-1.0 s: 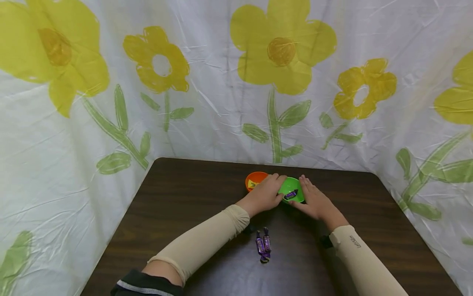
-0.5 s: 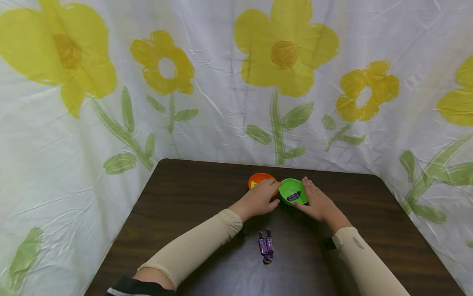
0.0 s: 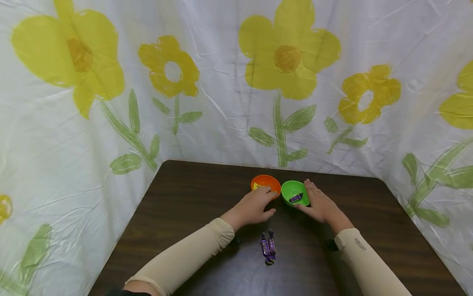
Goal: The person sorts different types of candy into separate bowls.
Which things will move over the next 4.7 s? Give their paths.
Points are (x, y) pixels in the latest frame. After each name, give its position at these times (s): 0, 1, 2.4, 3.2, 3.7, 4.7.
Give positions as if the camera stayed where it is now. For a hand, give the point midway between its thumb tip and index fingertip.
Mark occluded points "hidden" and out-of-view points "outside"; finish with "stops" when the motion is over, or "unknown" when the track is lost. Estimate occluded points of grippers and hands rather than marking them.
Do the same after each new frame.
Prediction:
purple wrapped candy: (265, 247) (265, 247) (267, 251) (270, 251) (272, 251) (272, 237)
left hand: (275, 204) (265, 238) (262, 250) (263, 251) (263, 249) (264, 235)

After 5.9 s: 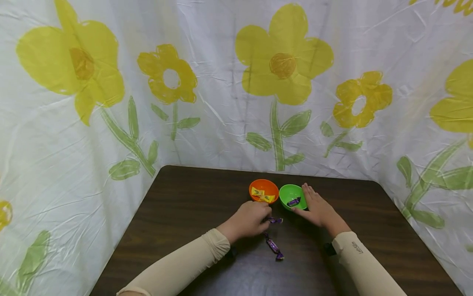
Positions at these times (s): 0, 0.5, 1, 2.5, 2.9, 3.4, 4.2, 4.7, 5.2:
purple wrapped candy: (273, 220) (272, 213) (279, 204) (292, 201) stops
left hand: (266, 221) (266, 214) (272, 206) (286, 198) (285, 200) (281, 212) (273, 240) (268, 247) (268, 248)

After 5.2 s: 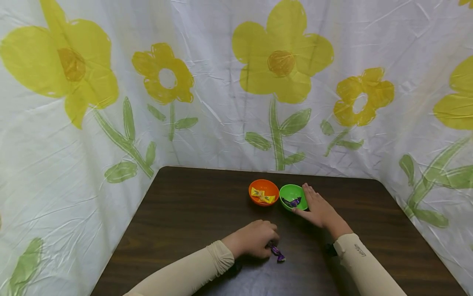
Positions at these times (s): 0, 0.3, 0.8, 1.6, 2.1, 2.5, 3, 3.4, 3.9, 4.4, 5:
purple wrapped candy: (274, 249) (275, 249) (276, 247) (271, 233) (271, 222) (275, 214) (274, 205) (277, 201) (283, 199) (290, 198) (292, 202)
left hand: (268, 250) (269, 250) (269, 247) (264, 233) (264, 225) (268, 217) (268, 209) (271, 206) (276, 202) (283, 200) (284, 194)

